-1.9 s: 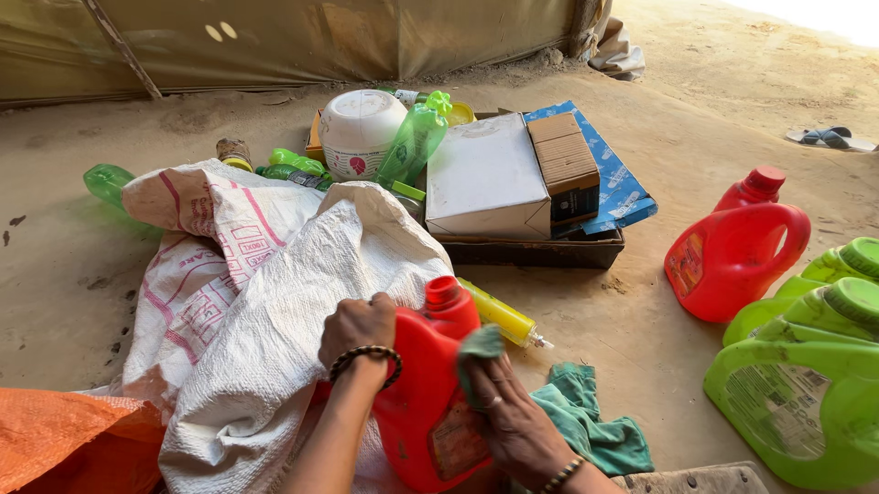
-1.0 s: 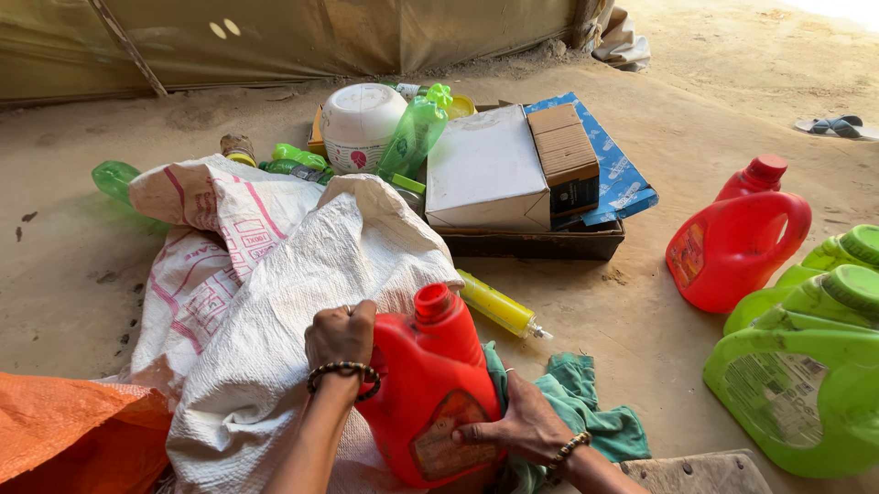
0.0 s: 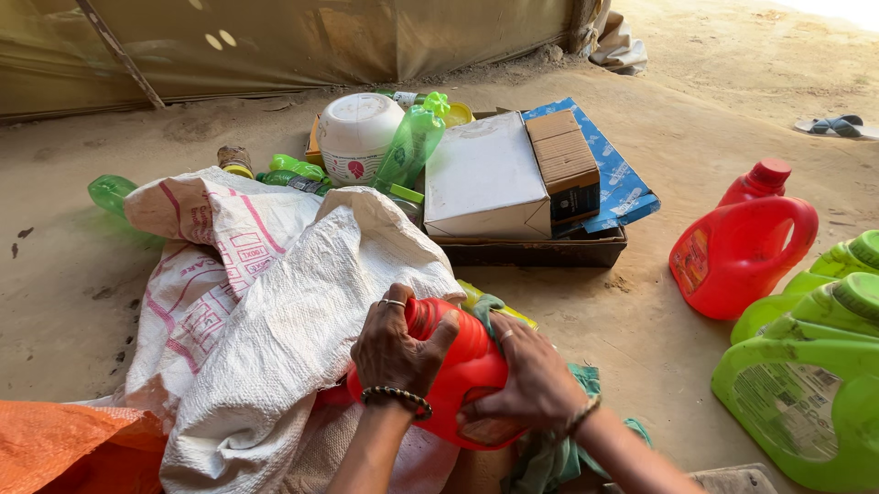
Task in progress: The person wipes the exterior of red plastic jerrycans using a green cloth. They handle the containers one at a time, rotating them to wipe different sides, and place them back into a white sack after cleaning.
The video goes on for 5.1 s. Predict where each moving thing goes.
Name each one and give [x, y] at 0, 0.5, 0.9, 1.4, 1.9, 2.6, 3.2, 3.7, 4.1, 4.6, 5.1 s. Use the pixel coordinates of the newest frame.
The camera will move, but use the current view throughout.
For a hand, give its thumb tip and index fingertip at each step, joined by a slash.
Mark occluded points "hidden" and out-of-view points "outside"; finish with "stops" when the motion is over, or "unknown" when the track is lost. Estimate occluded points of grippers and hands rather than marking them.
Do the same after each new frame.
red jerrycan without cap: [450, 377] [447, 375] [451, 375] [459, 376] [457, 370] [457, 367] [446, 360] [446, 344] [450, 344] [460, 347] [474, 307]
green cloth: [563, 419] [580, 408] [576, 404] [562, 433] [576, 395] [569, 435] [561, 403] [565, 420] [559, 418] [566, 424] [562, 397]
left hand: [455, 314]/[414, 307] [449, 293]/[405, 296] [459, 291]/[412, 291] [475, 292]/[431, 293] [475, 279]/[436, 279] [429, 285]/[393, 294] [452, 270]/[389, 279] [448, 299]/[373, 281] [449, 294]/[369, 276] [459, 348]/[398, 301] [418, 281]/[389, 266]
right hand: [468, 415]/[495, 312] [475, 394]/[488, 343] [462, 411]/[481, 339] [469, 382]/[475, 285] [478, 423]/[487, 347] [494, 397]/[518, 318] [465, 360]/[474, 317] [510, 342]/[521, 317] [460, 442]/[480, 378] [528, 341]/[537, 317] [612, 257]/[544, 266]

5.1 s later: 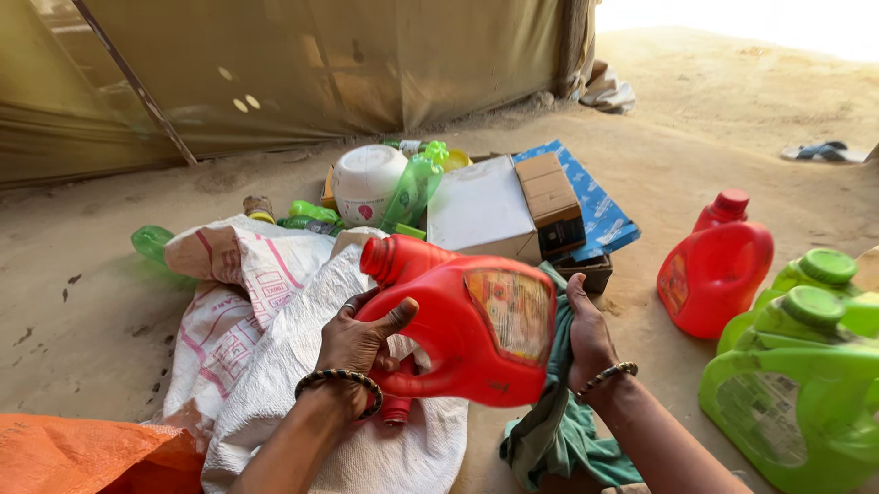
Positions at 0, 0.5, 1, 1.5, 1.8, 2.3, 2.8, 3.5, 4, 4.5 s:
red jerrycan without cap: [460, 322] [449, 273] [445, 312] [412, 332] [413, 371] [397, 403] [325, 304] [342, 306] [341, 305] hidden
green cloth: [554, 412] [556, 409] [562, 433] stops
white woven sack: [295, 350] [295, 350] [295, 350] [295, 350] [295, 350] [304, 366] [275, 335] [283, 318] [282, 320] [278, 327]
left hand: [412, 301]/[390, 292] [445, 256]/[383, 235] [463, 319]/[428, 250] [414, 400]/[412, 315] [349, 472]/[345, 423] [292, 382]/[275, 339] [217, 335]/[215, 249] [243, 342]/[251, 288] [254, 355]/[261, 283] [347, 329]/[350, 272]
right hand: [576, 278]/[522, 288] [588, 317]/[538, 353] [465, 282]/[472, 335] [456, 337]/[473, 345] [494, 371]/[500, 359] [479, 376]/[483, 369] [341, 323]/[362, 328] [311, 333]/[339, 322] [322, 347]/[347, 303] [450, 297]/[449, 274]

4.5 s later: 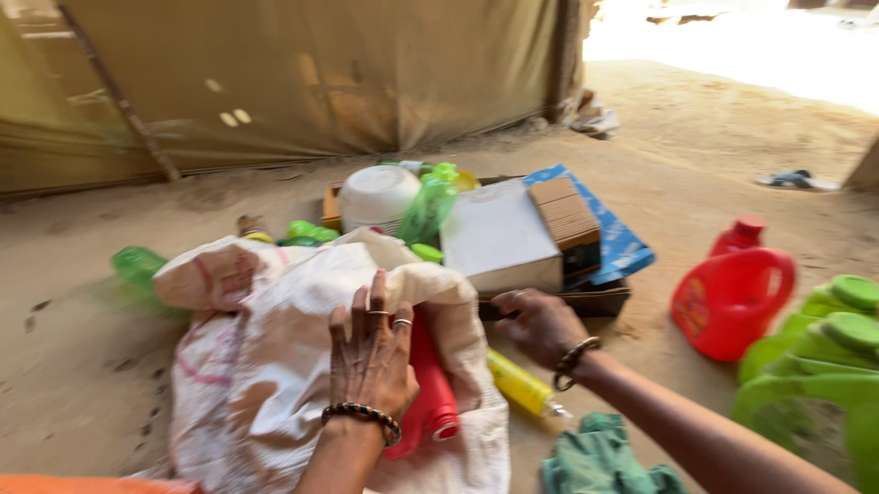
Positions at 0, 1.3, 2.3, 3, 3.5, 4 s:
red jerrycan with cap: [731, 295] [684, 308] [505, 393] [512, 411] [514, 412] [532, 412]
green cloth: [604, 462] [604, 462] [604, 462] [583, 363] [566, 376] [596, 422]
white woven sack: [316, 360] [329, 383] stops
left hand: [400, 364]/[402, 301] [549, 326]/[497, 281] [461, 393]/[426, 393] [472, 411]/[450, 365] [489, 386]/[479, 351] [512, 393]/[494, 346]
right hand: [502, 326]/[498, 301] [678, 273]/[665, 255] [574, 421]/[575, 396] [592, 357]/[592, 334] [527, 374]/[522, 330] [577, 364]/[570, 337]

